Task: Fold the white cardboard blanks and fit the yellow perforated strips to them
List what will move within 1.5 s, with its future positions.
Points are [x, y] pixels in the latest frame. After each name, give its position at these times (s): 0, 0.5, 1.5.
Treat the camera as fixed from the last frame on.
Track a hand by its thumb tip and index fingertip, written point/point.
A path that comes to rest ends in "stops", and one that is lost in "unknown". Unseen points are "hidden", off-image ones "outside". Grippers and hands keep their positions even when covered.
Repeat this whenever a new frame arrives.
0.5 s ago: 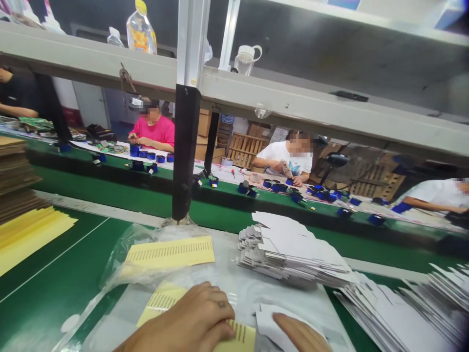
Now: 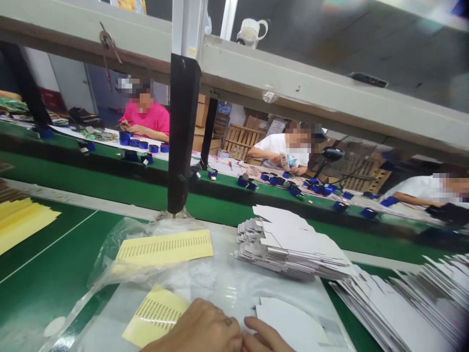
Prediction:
left hand: [230, 339]/[225, 349] outside [235, 351]/outside

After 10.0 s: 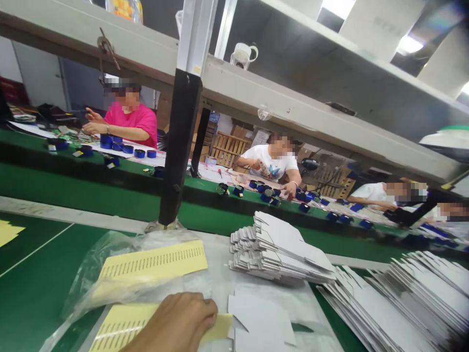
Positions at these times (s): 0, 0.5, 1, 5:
yellow perforated strip sheet: [158, 330] outside outside outside
left hand: [208, 312]/[210, 332] [227, 351]/outside outside [217, 349]/outside

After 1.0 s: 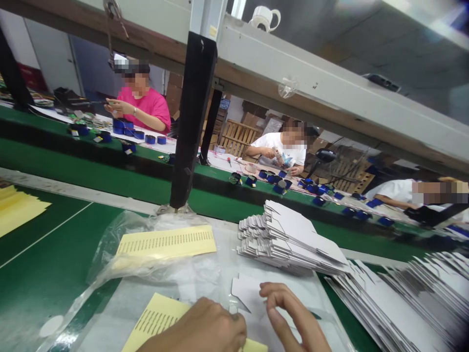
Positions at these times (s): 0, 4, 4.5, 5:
yellow perforated strip sheet: [180, 332] [159, 322] [176, 330] [184, 334]
left hand: [233, 337]/outside [225, 325]/[222, 349] [241, 338]/outside [245, 349]/outside

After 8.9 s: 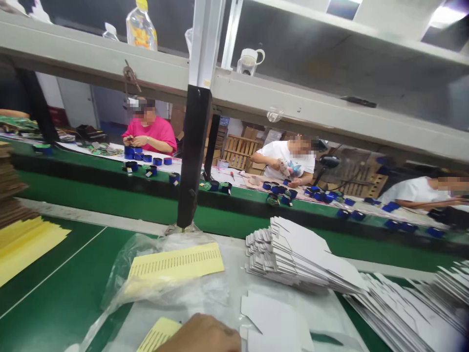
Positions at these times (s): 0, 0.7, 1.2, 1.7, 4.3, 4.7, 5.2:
yellow perforated strip sheet: hidden [179, 349] [184, 351] outside hidden [220, 347] outside
white cardboard blank: [275, 326] [275, 326] [275, 326] [276, 333] [316, 255] [316, 260] [316, 260]

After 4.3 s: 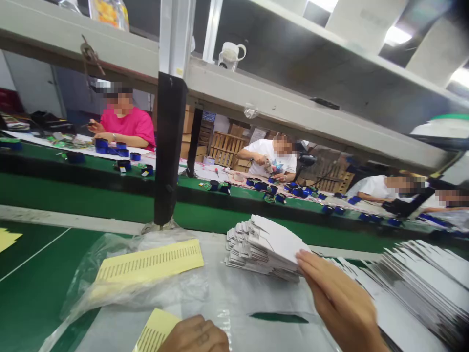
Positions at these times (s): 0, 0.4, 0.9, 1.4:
yellow perforated strip sheet: hidden [191, 340] outside outside

